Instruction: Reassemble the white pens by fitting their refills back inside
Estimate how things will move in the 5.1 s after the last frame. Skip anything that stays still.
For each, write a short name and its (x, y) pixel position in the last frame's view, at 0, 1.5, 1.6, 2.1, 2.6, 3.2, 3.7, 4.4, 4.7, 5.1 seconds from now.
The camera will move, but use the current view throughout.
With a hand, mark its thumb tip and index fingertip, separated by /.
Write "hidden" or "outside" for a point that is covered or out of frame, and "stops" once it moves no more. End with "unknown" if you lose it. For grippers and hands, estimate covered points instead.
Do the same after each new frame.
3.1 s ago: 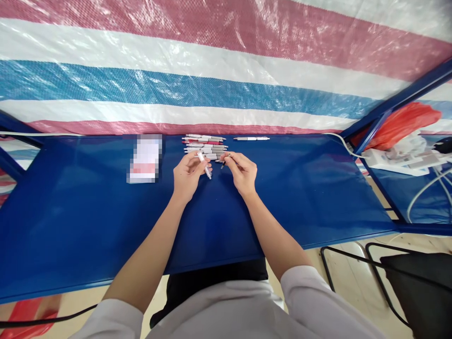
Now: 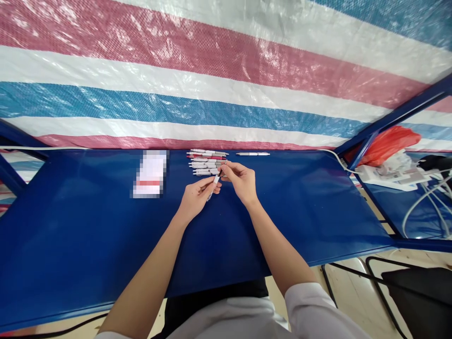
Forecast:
white retractable pen: (213, 186) (209, 183) (209, 183) (208, 183) (207, 183) (207, 186) (208, 186) (219, 188) (222, 186) (227, 180)
thin dark pen refill: (220, 174) (215, 166) (214, 166) (214, 168) (224, 175) (226, 177) (226, 177) hidden hidden hidden
grey pen grip section: hidden hidden hidden (233, 177) (242, 166) (245, 168) (243, 169) (230, 175) (233, 174) (236, 170)
left hand: (218, 183)/(220, 179) (214, 179)/(213, 174) (213, 180)/(213, 174) (213, 181)/(212, 176) (215, 185)/(213, 178) (214, 186)/(217, 180) (214, 186)/(218, 180) (222, 189)/(224, 184) (226, 187)/(226, 182) (231, 182)/(230, 177)
right hand: (222, 167)/(220, 164) (225, 181)/(219, 180) (226, 182)/(219, 178) (232, 176)/(232, 169) (244, 162)/(247, 159) (247, 163)/(253, 165) (246, 165)/(253, 166) (231, 171)/(238, 171) (234, 169)/(240, 170) (239, 164)/(244, 165)

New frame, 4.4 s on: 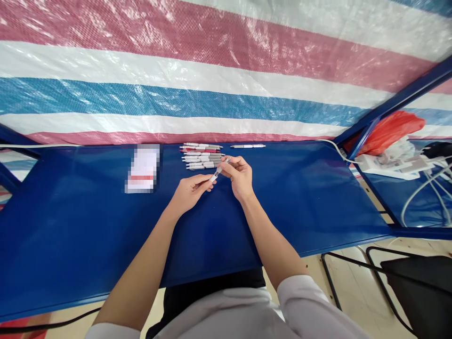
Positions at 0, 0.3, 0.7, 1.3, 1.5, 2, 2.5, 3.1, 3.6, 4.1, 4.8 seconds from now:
white retractable pen: (210, 182) (213, 179) (219, 173) (219, 181) (220, 180) (218, 177) stops
left hand: (213, 182)/(216, 178) (217, 180)/(218, 176) (222, 175)/(223, 171) (223, 181)/(225, 186) (222, 182)/(225, 181) (221, 180)/(222, 179) (221, 179)/(221, 173) (223, 179)/(224, 178) (223, 176)/(225, 176) (223, 180)/(225, 180) (222, 180)/(222, 175)
right hand: (221, 164)/(229, 163) (225, 162)/(232, 163) (230, 156)/(235, 158) (228, 158)/(231, 160) (228, 158)/(233, 160) (230, 158)/(231, 158) (230, 156)/(235, 160) (229, 158)/(230, 158) (230, 155)/(231, 154) (229, 157)/(236, 162) (228, 157)/(233, 161)

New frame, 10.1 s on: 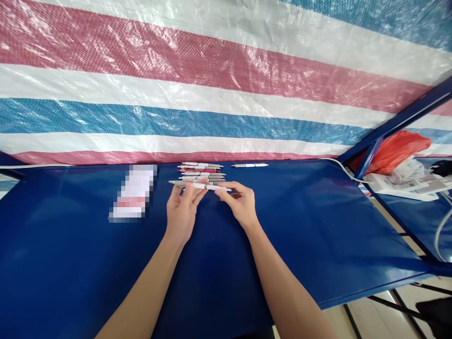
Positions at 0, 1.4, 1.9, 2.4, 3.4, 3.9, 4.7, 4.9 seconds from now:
white retractable pen: (201, 186) (244, 182) stops
left hand: (194, 183)/(195, 180) (215, 218)/(216, 202) stops
right hand: (215, 192)/(216, 185) (268, 175)/(263, 183) (268, 176)/(264, 186) (266, 175)/(261, 184) (270, 175)/(262, 184) (267, 178)/(262, 185) stops

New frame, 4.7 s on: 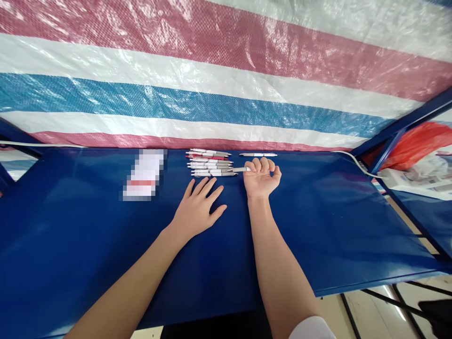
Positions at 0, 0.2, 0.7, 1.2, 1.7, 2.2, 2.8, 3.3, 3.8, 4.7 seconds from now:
white retractable pen: (251, 169) (251, 169) (251, 170) (251, 173) (247, 181) (234, 179) (248, 175) (259, 162) (258, 158) (262, 158)
right hand: (276, 164)/(271, 173) (276, 165)/(271, 173) (277, 164)/(270, 174) (286, 165)/(272, 177) (284, 171)/(269, 185) (247, 179)/(240, 171) (252, 178)/(243, 177) (262, 163)/(254, 163) (257, 158)/(253, 159) (243, 170)/(237, 165)

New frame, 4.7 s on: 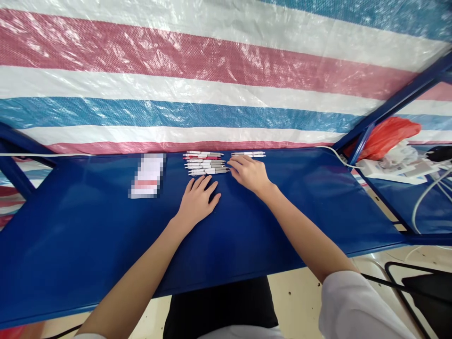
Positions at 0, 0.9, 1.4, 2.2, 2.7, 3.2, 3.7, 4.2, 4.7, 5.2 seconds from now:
white retractable pen: (208, 172) (208, 172) (213, 175) (215, 180) (218, 177) (216, 179) (217, 181) (218, 174) (220, 181) (222, 179)
left hand: (218, 193)/(218, 184) (208, 177)/(212, 174) (210, 176)/(213, 177) (217, 183)/(219, 180) (223, 180)/(222, 176) (222, 179)/(222, 179) (221, 181)/(223, 184) (221, 179)/(220, 174) (224, 182)/(225, 182) (225, 180)/(225, 180)
right hand: (233, 167)/(227, 163) (220, 193)/(219, 185) (223, 190)/(221, 184) (227, 163)/(226, 159) (228, 159)/(230, 160) (224, 159)/(227, 161) (225, 160)/(228, 161) stops

